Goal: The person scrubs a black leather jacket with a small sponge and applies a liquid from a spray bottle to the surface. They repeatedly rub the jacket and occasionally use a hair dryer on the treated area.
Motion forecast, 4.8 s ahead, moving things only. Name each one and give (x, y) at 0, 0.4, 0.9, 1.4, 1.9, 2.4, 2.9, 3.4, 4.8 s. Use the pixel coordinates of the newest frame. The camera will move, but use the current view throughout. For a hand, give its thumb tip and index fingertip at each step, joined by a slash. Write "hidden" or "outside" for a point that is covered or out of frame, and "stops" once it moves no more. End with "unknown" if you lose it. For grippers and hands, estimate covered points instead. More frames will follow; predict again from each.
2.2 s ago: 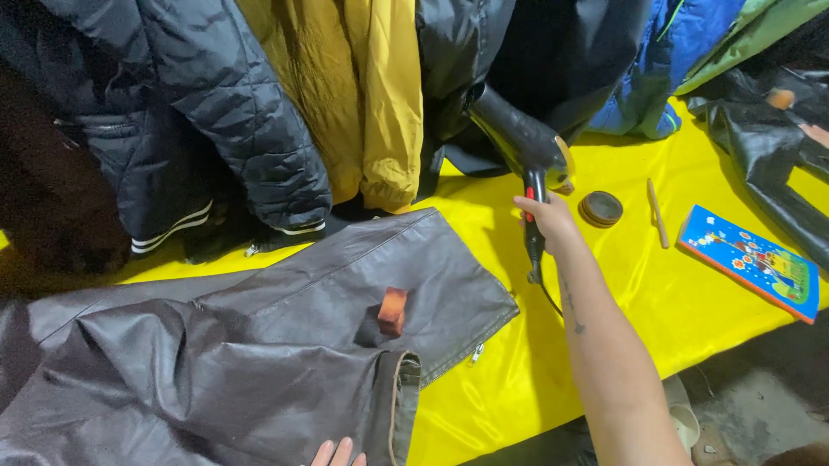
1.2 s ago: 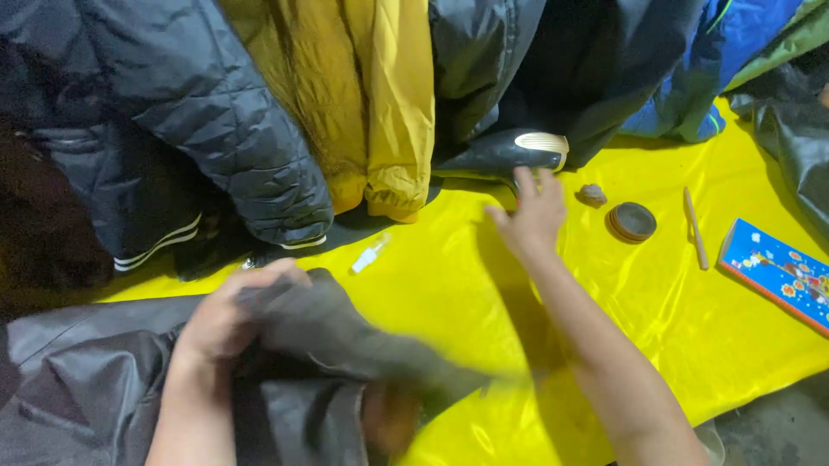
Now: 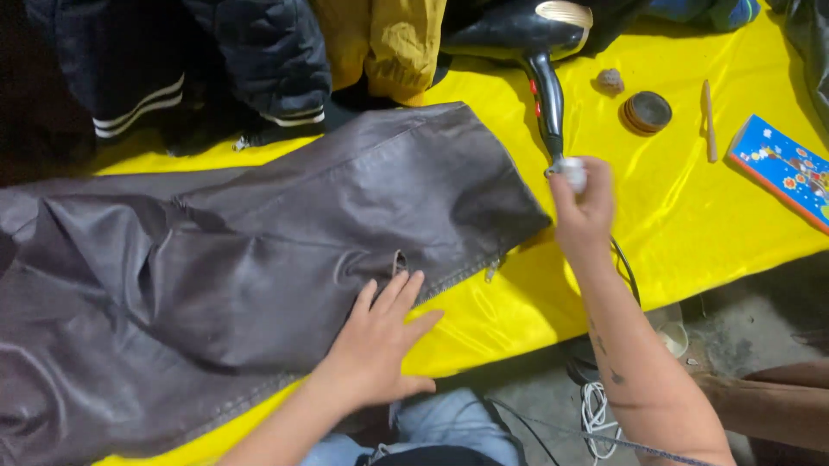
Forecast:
dark leather jacket: (240, 278) (206, 288) (169, 324) (169, 324) (169, 324) (159, 329) (156, 280) (192, 256) (197, 254)
small clear spray bottle: (573, 175) (517, 419) (471, 428) (469, 442) (578, 412) (466, 356) (374, 196) (360, 160) (369, 166)
yellow satin tablecloth: (525, 278) (525, 278) (525, 278) (472, 272) (479, 228) (538, 245) stops
left hand: (432, 389)/(442, 310) (384, 275)/(384, 240) (383, 398)/(390, 343) (362, 293)/(358, 282) (356, 312)/(351, 303) (380, 367)/(386, 336) (365, 228)/(344, 184) (371, 237)/(349, 190) (369, 237)/(348, 187)
right hand: (556, 175)/(567, 169) (484, 377)/(493, 380) (443, 390)/(450, 390) (451, 406)/(443, 382) (534, 360)/(525, 335) (474, 324)/(451, 286) (389, 211)/(375, 181) (376, 193)/(364, 165) (385, 189)/(369, 174)

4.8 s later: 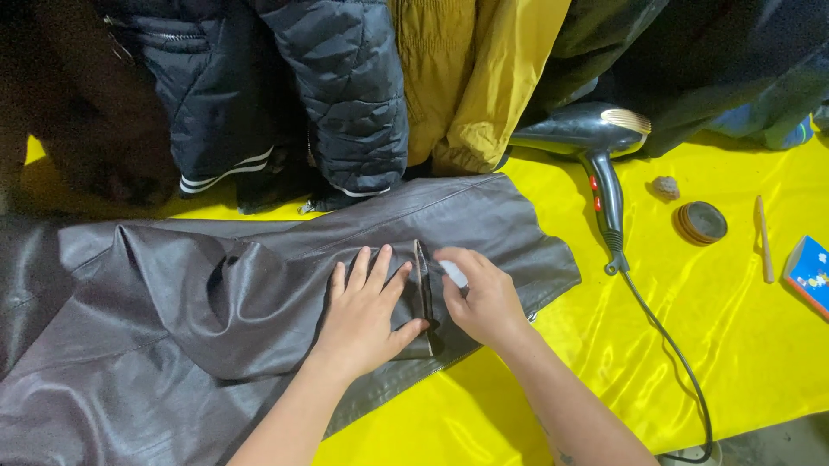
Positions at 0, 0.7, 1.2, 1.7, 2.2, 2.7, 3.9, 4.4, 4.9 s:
dark leather jacket: (253, 317) (253, 320) (263, 311) (256, 315) (255, 314) (256, 316) (249, 330) (272, 321) (269, 319)
small clear spray bottle: (455, 274) (446, 280) (440, 281) (441, 285) (449, 274) (446, 273) (553, 224) (577, 222) (577, 222)
left hand: (424, 322)/(407, 267) (423, 324)/(406, 268) (424, 321)/(408, 267) (424, 323)/(410, 267) (429, 323)/(411, 269) (429, 325)/(411, 270) (432, 358)/(420, 340) (368, 324)/(369, 315) (342, 309)/(352, 303)
right hand: (447, 277)/(433, 261) (439, 282)/(424, 267) (434, 287)/(423, 268) (436, 281)/(421, 268) (443, 270)/(431, 259) (442, 273)/(428, 261) (562, 223)/(573, 211) (485, 267)/(506, 228) (494, 245)/(502, 191)

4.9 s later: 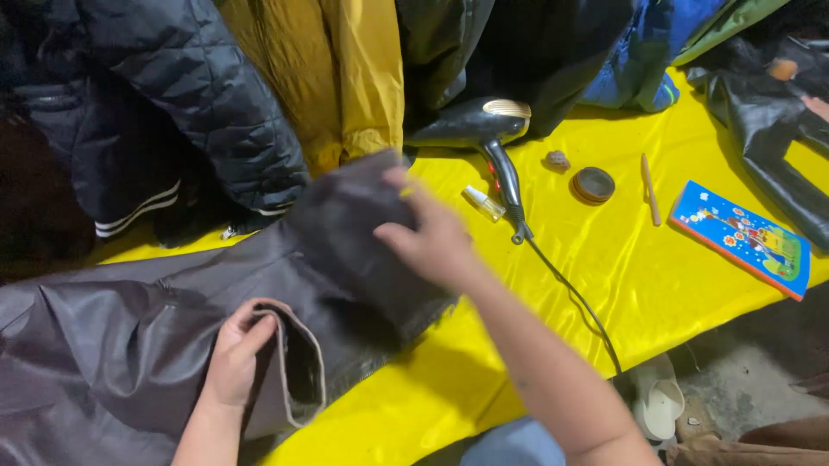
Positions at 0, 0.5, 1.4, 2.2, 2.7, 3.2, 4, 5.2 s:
dark leather jacket: (201, 337) (238, 310) (237, 312) (184, 350) (174, 349) (180, 333) (184, 339) (172, 342)
small brown sponge: (556, 160) (556, 160) (592, 174) (422, 216) (334, 263) (337, 325) (334, 269) (334, 285)
left hand: (274, 317)/(284, 311) (286, 328)/(295, 318) (321, 340)/(320, 323) (361, 354)/(357, 318) (333, 328)/(320, 284) (351, 351)/(318, 281) stops
right hand: (388, 231)/(387, 184) (558, 169)/(560, 142) (593, 173)/(589, 169) (418, 221)/(430, 207) (331, 273)/(327, 257) (341, 322)/(333, 318) (332, 281)/(324, 259) (326, 294)/(322, 279)

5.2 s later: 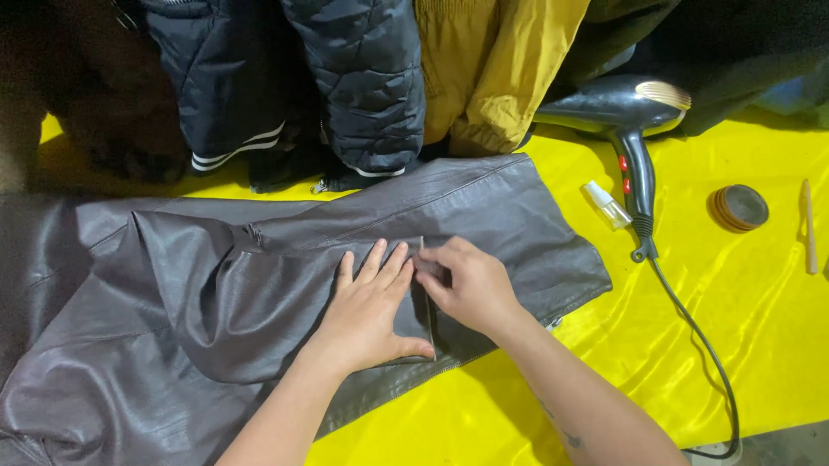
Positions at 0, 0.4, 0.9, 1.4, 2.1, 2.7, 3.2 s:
dark leather jacket: (259, 298) (256, 300) (256, 299) (258, 300) (310, 279) (322, 266) (278, 285)
small brown sponge: (429, 267) (428, 263) (429, 301) (437, 331) (431, 247) (432, 260) (443, 241)
right hand: (421, 277)/(418, 259) (425, 284)/(413, 252) (428, 313)/(421, 298) (436, 338)/(427, 332) (429, 260)/(425, 241) (426, 263)/(424, 255) (443, 255)/(439, 230)

